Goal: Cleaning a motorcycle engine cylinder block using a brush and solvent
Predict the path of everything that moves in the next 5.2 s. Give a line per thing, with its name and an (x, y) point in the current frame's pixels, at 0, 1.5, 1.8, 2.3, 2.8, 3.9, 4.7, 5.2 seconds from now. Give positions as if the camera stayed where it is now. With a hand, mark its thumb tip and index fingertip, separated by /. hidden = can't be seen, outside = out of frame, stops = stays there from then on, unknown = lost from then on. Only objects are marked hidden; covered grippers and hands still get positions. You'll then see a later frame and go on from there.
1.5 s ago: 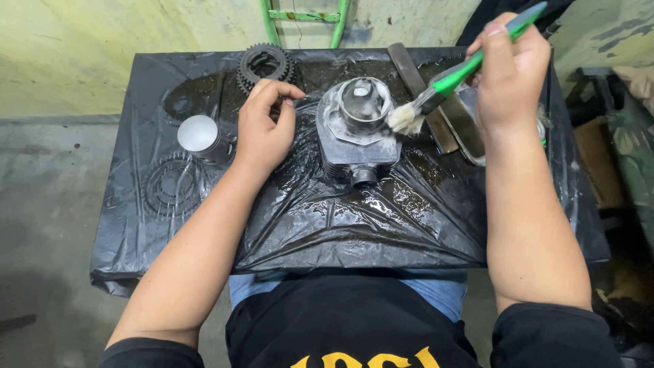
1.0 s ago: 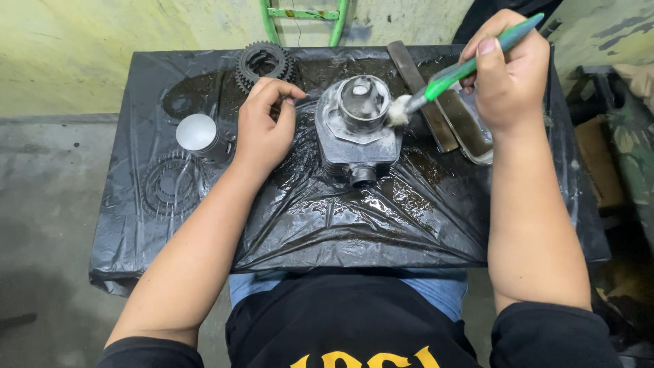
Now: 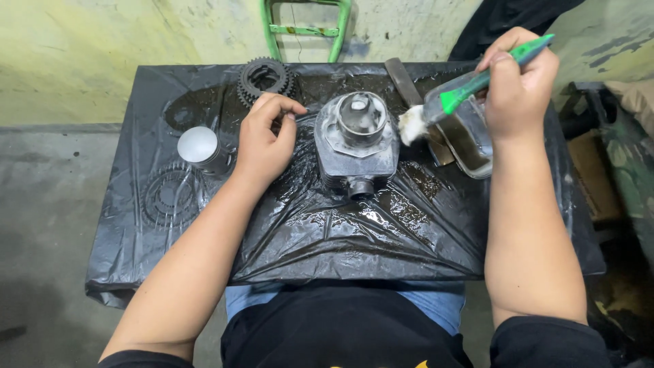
green-handled paintbrush with foamy bristles: (467, 90) (454, 105) (452, 102) (448, 114) (440, 104) (440, 107) (451, 102) (449, 106)
right hand: (495, 58)/(484, 70) (463, 73)/(454, 94) (463, 71)/(454, 92) (463, 68)/(450, 93) (458, 73)/(438, 97) (458, 68)/(437, 99) (473, 59)/(451, 92) (464, 67)/(445, 98)

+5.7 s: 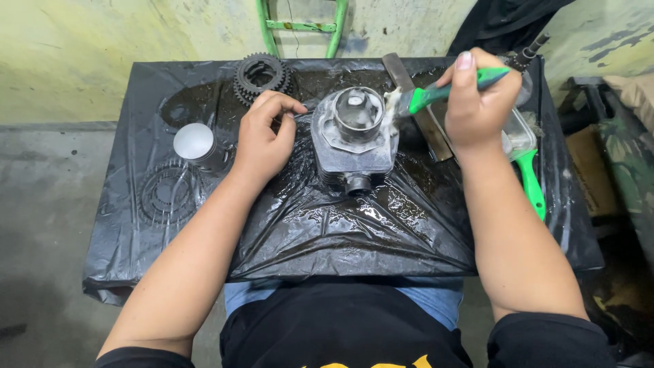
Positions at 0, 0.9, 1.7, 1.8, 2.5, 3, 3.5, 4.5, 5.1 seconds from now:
green-handled paintbrush with foamy bristles: (436, 94) (439, 110) (440, 121) (439, 120) (442, 110) (430, 83) (440, 118) (430, 105) (443, 99)
right hand: (464, 58)/(440, 88) (461, 50)/(446, 93) (457, 73)/(441, 110) (455, 68)/(441, 106) (482, 68)/(454, 95) (469, 59)/(444, 78) (474, 80)/(449, 109) (456, 93)/(442, 106) (482, 78)/(456, 98)

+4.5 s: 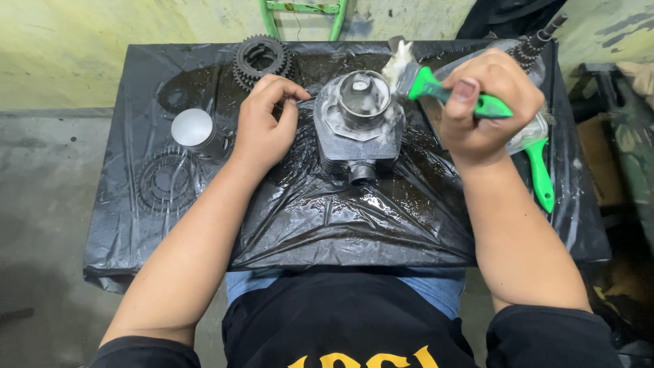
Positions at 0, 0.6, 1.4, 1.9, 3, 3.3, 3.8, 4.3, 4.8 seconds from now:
green-handled paintbrush with foamy bristles: (437, 90) (450, 84) (455, 93) (455, 92) (420, 104) (419, 110) (447, 87) (432, 96) (458, 85)
right hand: (466, 76)/(449, 91) (494, 60)/(465, 83) (503, 59)/(471, 87) (498, 63)/(467, 90) (418, 97)/(425, 112) (421, 98)/(424, 116) (471, 80)/(456, 95) (453, 72)/(440, 97) (493, 43)/(472, 76)

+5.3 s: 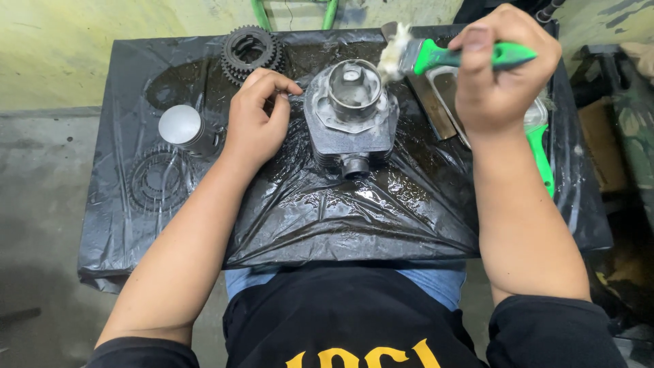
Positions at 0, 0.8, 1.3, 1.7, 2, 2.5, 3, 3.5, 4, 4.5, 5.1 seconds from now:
green-handled paintbrush with foamy bristles: (446, 57) (429, 94) (416, 92) (413, 97) (415, 91) (440, 78) (439, 65) (446, 81) (447, 76) (446, 61) (441, 69)
right hand: (477, 26)/(458, 51) (452, 89)/(434, 94) (427, 88)/(423, 93) (413, 89)/(415, 100) (416, 83)/(417, 94) (464, 36)/(438, 70) (468, 27)/(444, 59) (482, 30)/(454, 70) (481, 27)/(453, 64) (478, 19)/(452, 54) outside/(458, 52)

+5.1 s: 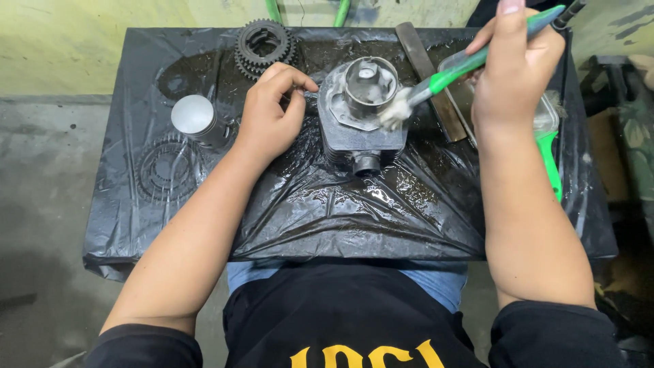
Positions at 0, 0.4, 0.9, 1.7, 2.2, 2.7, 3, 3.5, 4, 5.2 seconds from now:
green-handled paintbrush with foamy bristles: (459, 71) (446, 81) (450, 75) (453, 86) (464, 71) (503, 47) (499, 49) (486, 51) (487, 51) (584, 28)
right hand: (514, 1)/(477, 54) (472, 56)/(454, 77) (478, 53)/(458, 74) (449, 55)/(431, 84) (462, 35)/(440, 73) (504, 1)/(528, 54) (500, 9)/(526, 53) (474, 19)/(498, 58) (476, 15)/(501, 57) outside/(599, 26)

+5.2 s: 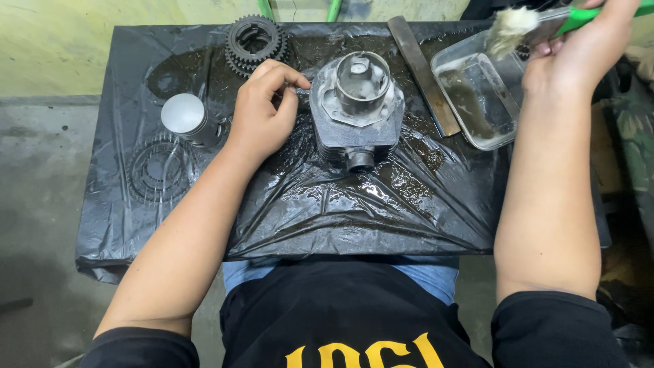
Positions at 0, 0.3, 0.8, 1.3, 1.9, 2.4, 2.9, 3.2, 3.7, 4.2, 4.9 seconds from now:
green-handled paintbrush with foamy bristles: (577, 18) (588, 18) (595, 17) (560, 25) (509, 41) (497, 41) (496, 37) (495, 39) (501, 37) (501, 36) (503, 28)
right hand: outside/(592, 16) outside/(599, 24) outside/(594, 26) outside/(589, 10) outside/(518, 42) outside/(497, 32) outside/(484, 23) outside/(488, 23) outside/(488, 26) outside/(487, 27) outside/(489, 20)

